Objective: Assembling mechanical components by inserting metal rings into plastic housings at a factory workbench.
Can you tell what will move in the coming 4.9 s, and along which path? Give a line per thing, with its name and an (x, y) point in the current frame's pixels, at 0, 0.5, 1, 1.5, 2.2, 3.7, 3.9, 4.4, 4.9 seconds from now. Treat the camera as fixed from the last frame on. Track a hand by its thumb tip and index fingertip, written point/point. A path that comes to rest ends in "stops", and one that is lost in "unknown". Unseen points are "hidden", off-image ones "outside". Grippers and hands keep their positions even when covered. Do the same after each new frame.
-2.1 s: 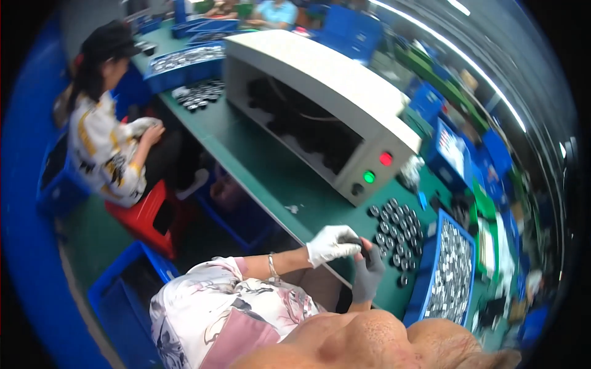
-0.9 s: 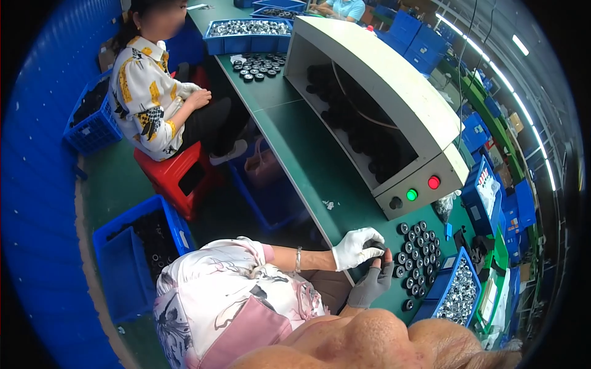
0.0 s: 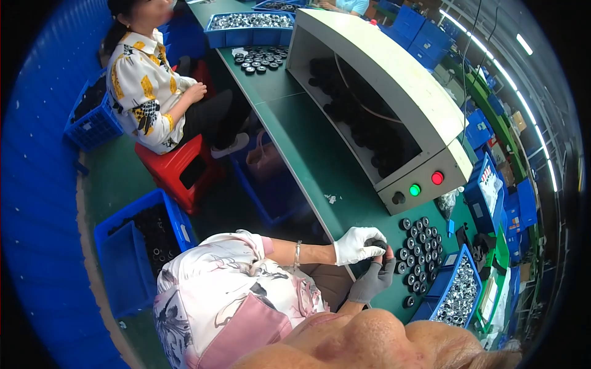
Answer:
black wheel with chrome hub: (378, 245) (379, 247) (385, 247) (377, 250) (379, 245) (379, 254) (379, 257) (379, 262) (382, 270)
left hand: (380, 253)/(384, 242) (382, 252)/(383, 245) (379, 247)/(385, 240) (378, 244)/(386, 232) (376, 247)/(380, 241) (374, 256)/(377, 251) (377, 253)/(378, 255) (376, 255)/(380, 260) (380, 268)/(385, 263)
right hand: (381, 253)/(385, 246) (379, 254)/(385, 249) (389, 255)/(388, 248) (385, 256)/(385, 248) (375, 257)/(389, 246) (378, 259)/(383, 251) (372, 262)/(387, 250) (365, 263)/(383, 253) (371, 270)/(389, 260)

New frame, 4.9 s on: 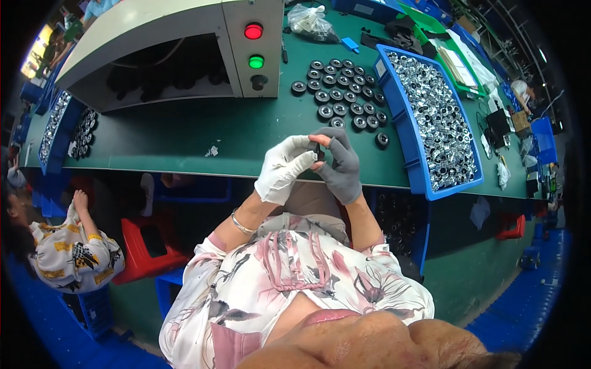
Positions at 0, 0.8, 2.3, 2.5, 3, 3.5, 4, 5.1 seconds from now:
black wheel with chrome hub: (318, 151) (323, 144) (319, 138) (320, 139) (326, 141) (324, 146) (323, 143) (357, 135)
left hand: (311, 154)/(315, 141) (326, 154)/(318, 128) (314, 135)/(317, 132) (315, 135)/(321, 135) (317, 137)/(323, 138) (324, 149)/(322, 131) (315, 138)/(321, 133) (194, 97)/(189, 87)
right hand: (307, 163)/(312, 137) (335, 153)/(332, 132) (327, 140)/(323, 133) (330, 140)/(324, 134) (327, 151)/(330, 130) (335, 142)/(328, 137) (325, 156)/(325, 133) (355, 141)/(361, 127)

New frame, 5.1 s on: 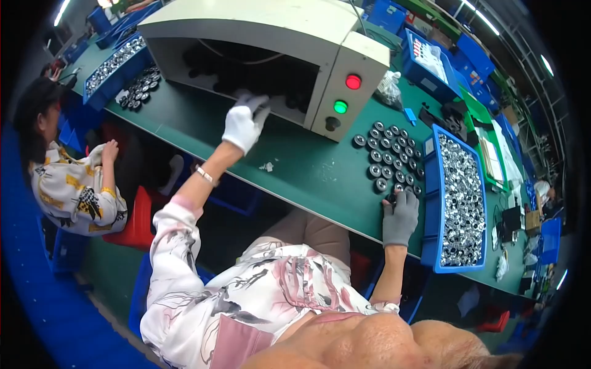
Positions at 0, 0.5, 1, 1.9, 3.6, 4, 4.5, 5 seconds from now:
black ring-shaped housing: hidden (261, 89) (348, 179) (348, 188) (354, 186) (383, 198) stops
chrome metal ring insert: hidden hidden hidden hidden (461, 202) (429, 211) (393, 201) (386, 204)
left hand: (266, 110)/(266, 99) (264, 85)/(263, 85) (331, 173)/(341, 170) (347, 191)/(349, 175) (352, 187)/(356, 185) (379, 194)/(386, 196) (383, 204)/(386, 198) (380, 201)/(384, 197)
right hand: (388, 203)/(397, 193) (376, 207)/(380, 199) (345, 189)/(352, 184) (353, 200)/(358, 194) (457, 206)/(464, 204) (424, 217)/(436, 203) (390, 210)/(395, 195) (385, 211)/(391, 201)

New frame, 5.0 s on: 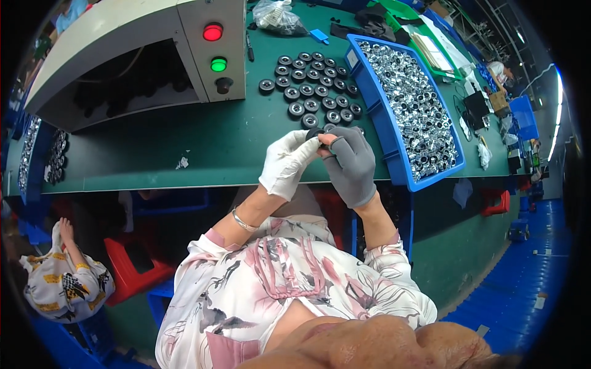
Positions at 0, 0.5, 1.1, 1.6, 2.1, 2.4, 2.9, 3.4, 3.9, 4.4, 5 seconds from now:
black ring-shaped housing: (315, 137) (308, 140) (302, 150) (293, 138) (287, 138) (287, 147) (273, 145) (275, 147) (280, 146) (280, 142) (274, 144)
left hand: (314, 142)/(318, 135) (309, 146)/(311, 134) (301, 159)/(297, 148) (292, 146)/(286, 135) (291, 143)/(289, 133) (293, 154)/(287, 141) (277, 146)/(268, 139) (283, 153)/(277, 141) (282, 151)/(278, 138) (282, 148)/(278, 135) (275, 147)/(273, 135)
right hand: (325, 150)/(325, 139) (320, 151)/(320, 132) (306, 160)/(307, 146) (298, 147)/(302, 130) (294, 152)/(294, 132) (296, 155)/(296, 140) (280, 157)/(282, 142) (288, 147)/(281, 138) (293, 150)/(287, 137) (294, 145)/(289, 129) (284, 153)/(274, 135)

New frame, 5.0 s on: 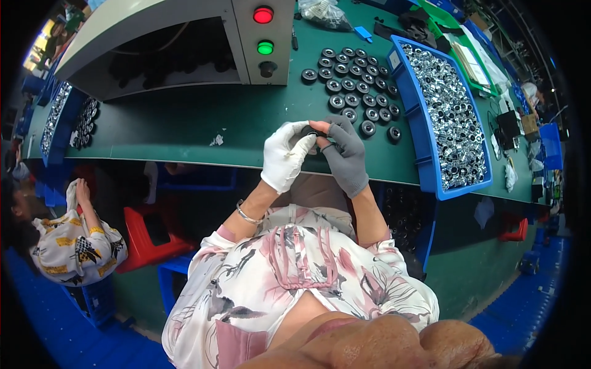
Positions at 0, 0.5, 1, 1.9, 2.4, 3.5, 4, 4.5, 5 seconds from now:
black ring-shaped housing: (311, 133) (321, 133) (326, 138) (323, 135) (325, 135) (331, 141) (338, 144) (335, 144) (328, 121)
chrome metal ring insert: hidden (320, 133) (325, 138) (324, 135) (328, 136) hidden (338, 144) (332, 143) (326, 120)
left hand: (312, 136)/(311, 124) (315, 135)/(314, 119) (312, 136)/(315, 120) (308, 129)/(332, 130) (308, 126)/(331, 130) (326, 146)/(324, 131) (322, 154)/(325, 133) (323, 146)/(334, 139) (301, 142)/(304, 130)
right hand: (321, 143)/(313, 124) (316, 149)/(321, 119) (317, 150)/(324, 121) (324, 151)/(327, 127) (321, 150)/(327, 126) (335, 146)/(335, 132) (332, 157)/(338, 130) (331, 157)/(334, 130) (330, 131)/(332, 113)

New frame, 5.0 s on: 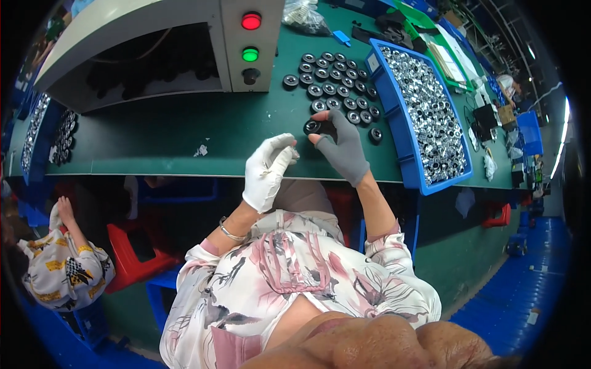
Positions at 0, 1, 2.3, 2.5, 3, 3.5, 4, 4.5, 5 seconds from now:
black ring-shaped housing: (313, 127) (303, 99) stops
chrome metal ring insert: (312, 126) (303, 99) stops
black ring-shaped housing: hidden (196, 79) (305, 149) (301, 151) (292, 156) (289, 157) (307, 167) (302, 151) (299, 166)
left hand: (287, 149)/(289, 137) (206, 80)/(202, 72) (293, 160)/(295, 151) (299, 163)/(296, 156) (291, 165)/(290, 157) (287, 163)/(291, 154) (304, 176)/(308, 152) (305, 160)/(298, 145) (296, 181)/(292, 163)
right hand: (315, 136)/(316, 119) (308, 137)/(311, 128) (301, 155)/(304, 145) (309, 156)/(302, 150) (294, 162)/(298, 165) (297, 170)/(299, 164) (310, 178)/(306, 158) (316, 160)/(321, 139) (304, 174)/(302, 151)

